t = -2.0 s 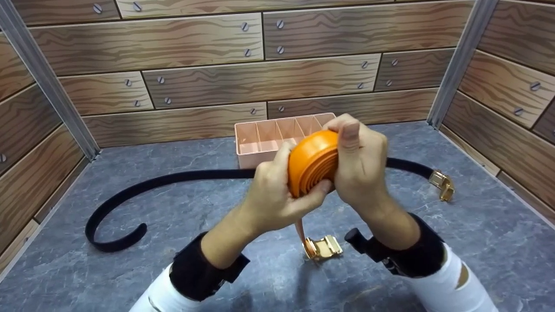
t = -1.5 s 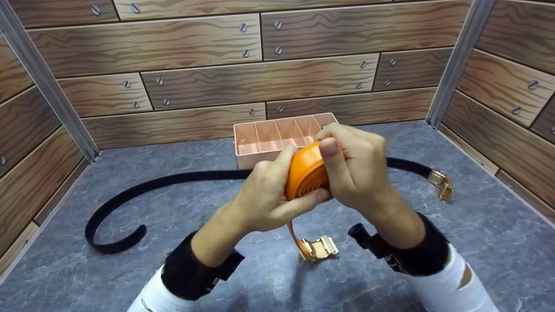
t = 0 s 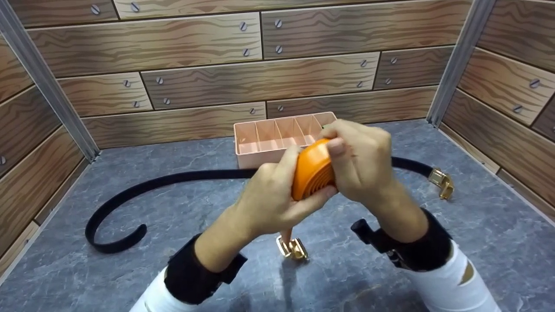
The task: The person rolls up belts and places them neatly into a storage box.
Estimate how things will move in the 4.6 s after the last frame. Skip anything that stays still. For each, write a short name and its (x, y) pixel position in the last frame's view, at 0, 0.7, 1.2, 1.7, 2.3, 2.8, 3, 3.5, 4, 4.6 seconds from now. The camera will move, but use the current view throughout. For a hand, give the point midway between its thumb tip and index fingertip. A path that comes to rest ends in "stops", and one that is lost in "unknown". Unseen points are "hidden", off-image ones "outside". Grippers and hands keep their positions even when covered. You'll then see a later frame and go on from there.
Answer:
orange belt with gold buckle: (312, 169) (315, 171) (325, 164) (315, 168) (312, 166) (312, 173) (319, 166) (315, 172) (322, 165) (313, 174)
left hand: (328, 183) (328, 183) (335, 168) (326, 168) (324, 167) (330, 171) (330, 168) (326, 172) (331, 177) (323, 183)
right hand: (333, 147) (331, 148) (351, 129) (332, 143) (335, 139) (330, 152) (342, 140) (332, 147) (348, 137) (335, 150)

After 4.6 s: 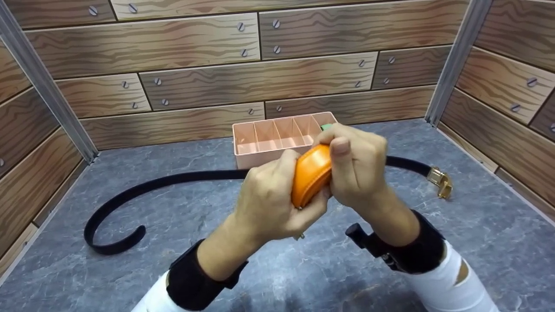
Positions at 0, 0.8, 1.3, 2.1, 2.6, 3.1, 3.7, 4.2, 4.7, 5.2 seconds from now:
orange belt with gold buckle: (311, 174) hidden (350, 172) hidden (286, 144) (292, 146) (299, 147) (294, 142) (288, 138) (300, 114)
left hand: (321, 183) (337, 180) (351, 213) (339, 186) (296, 139) (300, 142) (308, 155) (305, 152) (292, 167) (273, 153)
right hand: (333, 150) (358, 128) (369, 116) (340, 119) (328, 122) (308, 139) (312, 130) (320, 127) (312, 123) (319, 103)

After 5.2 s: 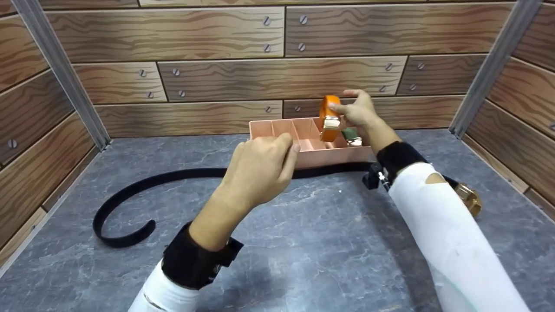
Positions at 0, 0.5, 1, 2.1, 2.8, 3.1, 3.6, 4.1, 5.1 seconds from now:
orange belt with gold buckle: (330, 118) (327, 128) (326, 136) (345, 144) stops
black belt with gold buckle: (219, 172) (219, 172) (219, 172) (227, 173) (192, 196) (220, 179) (225, 180) (228, 196) (338, 164)
left hand: (297, 158) (298, 160) (300, 164) (172, 226) (281, 182) (315, 161) (336, 171) (332, 177) (334, 170)
right hand: (342, 106) (338, 118) (334, 139) (340, 126) (315, 165) (319, 160) (334, 170) (317, 183) (349, 171)

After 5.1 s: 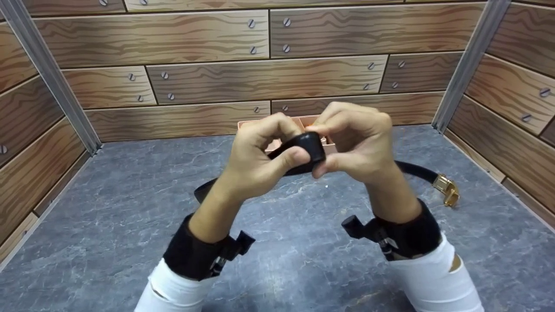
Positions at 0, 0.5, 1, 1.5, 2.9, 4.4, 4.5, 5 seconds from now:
black belt with gold buckle: (305, 148) (305, 156) (208, 186) (302, 163) (212, 183) (217, 186) (215, 188) (294, 163)
left hand: (309, 157) (315, 156) (304, 163) (324, 172) (307, 166) (306, 171) (303, 171) (313, 172)
right hand: (322, 158) (306, 159) (289, 172) (301, 182) (295, 170) (297, 182) (296, 179) (300, 179)

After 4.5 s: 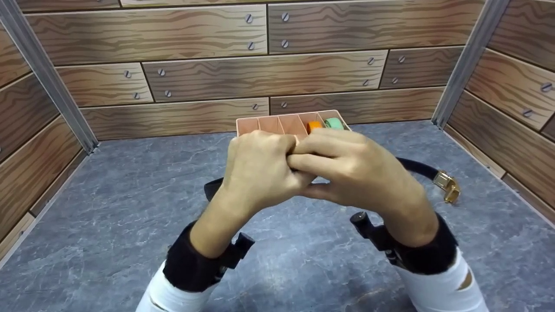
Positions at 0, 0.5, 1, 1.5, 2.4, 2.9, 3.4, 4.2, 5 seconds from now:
black belt with gold buckle: (213, 188) (294, 162) (296, 160) (408, 166) (294, 161) (298, 160) (296, 163) stops
left hand: (303, 169) (313, 171) (321, 167) (304, 167) (308, 166) (318, 168) (313, 173) (307, 173) (315, 174)

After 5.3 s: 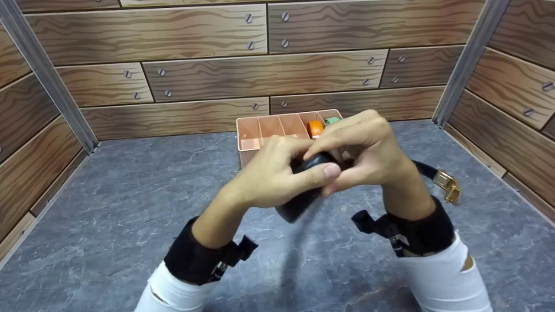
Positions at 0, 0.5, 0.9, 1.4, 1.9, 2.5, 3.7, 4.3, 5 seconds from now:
black belt with gold buckle: (312, 166) (300, 169) (307, 179) (311, 164) (321, 137) (311, 128) (330, 151) (326, 151) (335, 141)
left hand: (334, 172) (316, 177) (322, 173) (330, 173) (324, 135) (322, 135) (339, 158) (336, 155) (340, 152)
right hand: (319, 177) (300, 188) (305, 182) (308, 186) (323, 140) (327, 124) (348, 131) (343, 133) (360, 117)

